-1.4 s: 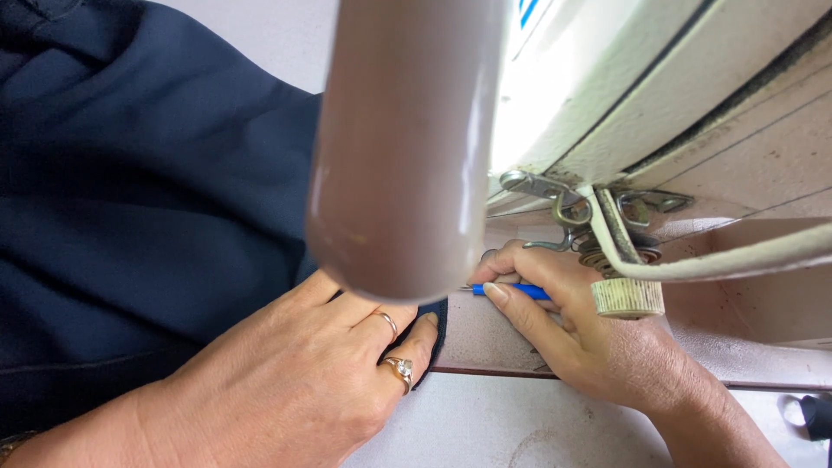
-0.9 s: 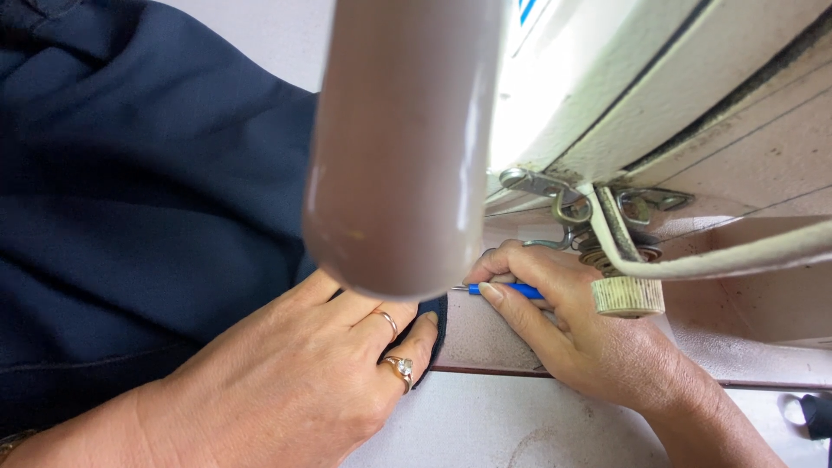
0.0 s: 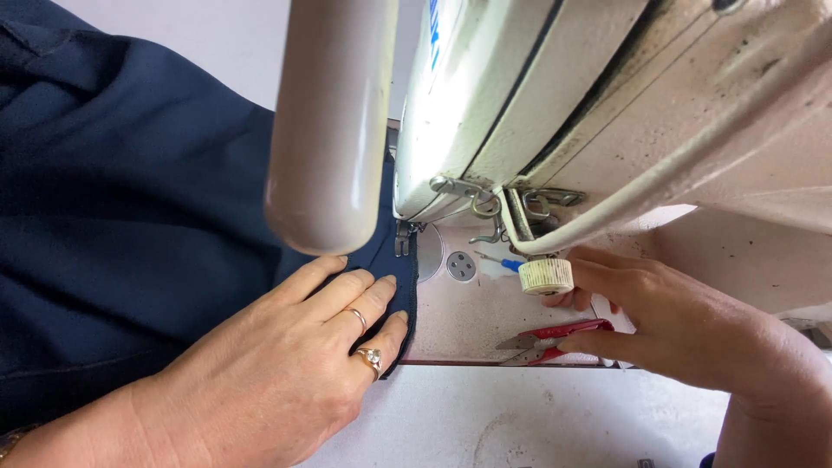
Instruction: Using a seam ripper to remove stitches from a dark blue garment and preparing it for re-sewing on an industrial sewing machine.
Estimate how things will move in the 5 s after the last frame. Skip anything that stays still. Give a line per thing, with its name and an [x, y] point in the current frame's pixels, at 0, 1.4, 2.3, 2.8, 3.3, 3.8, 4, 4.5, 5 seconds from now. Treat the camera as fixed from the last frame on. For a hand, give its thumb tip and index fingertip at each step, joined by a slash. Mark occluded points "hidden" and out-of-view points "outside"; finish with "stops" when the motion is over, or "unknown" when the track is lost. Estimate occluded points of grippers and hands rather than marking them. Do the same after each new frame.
red thread snips: [555, 341] [448, 288] [582, 276] stops
left hand: [371, 371]/[407, 313] [379, 357]/[405, 306] [394, 345]/[385, 336] [362, 367]/[399, 279] [380, 308]/[384, 293] [375, 382]/[407, 293] [372, 374]/[411, 289] [376, 369]/[390, 297] [363, 352]/[393, 280]
right hand: [563, 344]/[545, 296] [427, 301]/[445, 288] [414, 342]/[403, 309] [414, 343]/[398, 325] [413, 332]/[393, 322] [422, 336]/[403, 321] [422, 338]/[406, 320] [416, 334]/[413, 325] [419, 320]/[397, 295]

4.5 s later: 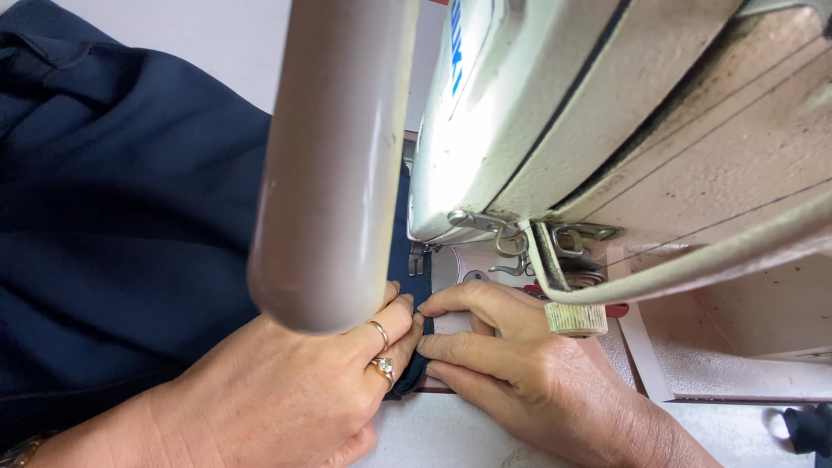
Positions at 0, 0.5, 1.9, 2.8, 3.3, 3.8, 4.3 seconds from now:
dark blue garment: [156, 227] [155, 231] [155, 234] [137, 237] [146, 241] [151, 237] [158, 233]
left hand: [385, 397]/[402, 321] [372, 380]/[404, 304] [384, 372]/[408, 305] [411, 432]/[417, 337] [422, 397]/[410, 314] [424, 367]/[390, 315] [419, 354]/[384, 312]
right hand: [428, 365]/[425, 354] [431, 349]/[408, 321] [459, 312]/[423, 293] [468, 345]/[427, 354] [465, 340]/[421, 343] [463, 333]/[419, 327] [459, 336]/[413, 323]

